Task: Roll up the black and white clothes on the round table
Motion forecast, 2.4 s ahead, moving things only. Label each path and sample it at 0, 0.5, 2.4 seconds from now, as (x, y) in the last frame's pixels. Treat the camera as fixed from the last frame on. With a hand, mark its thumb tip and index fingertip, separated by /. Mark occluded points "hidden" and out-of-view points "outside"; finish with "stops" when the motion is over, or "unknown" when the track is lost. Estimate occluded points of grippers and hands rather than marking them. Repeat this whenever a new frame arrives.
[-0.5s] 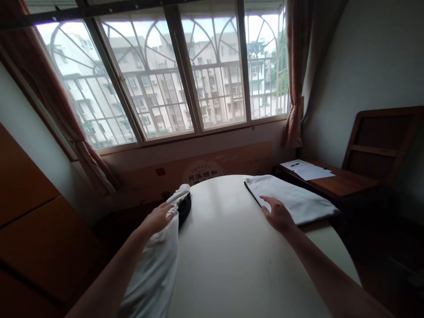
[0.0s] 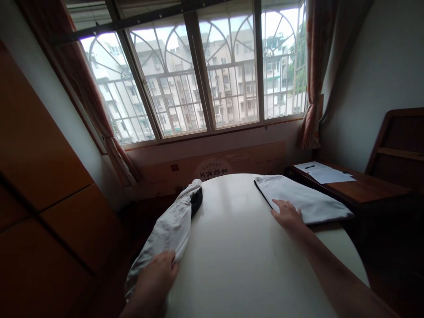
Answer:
off-white crumpled garment: (167, 234) (167, 242) (158, 238)
bright white garment: (301, 200) (301, 200) (263, 235)
left hand: (174, 264)/(176, 265) (136, 232)/(131, 241) (233, 246)/(232, 231)
right hand: (274, 209)/(273, 200) (274, 211)/(274, 203) (241, 268)/(231, 262)

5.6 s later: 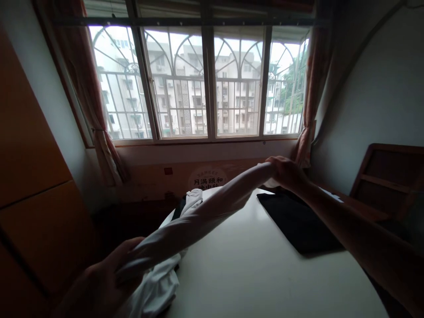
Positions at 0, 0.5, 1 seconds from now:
bright white garment: (202, 216) (172, 207) (173, 223)
right hand: (271, 172)/(265, 165) (202, 173)/(197, 169) (246, 201)/(247, 196)

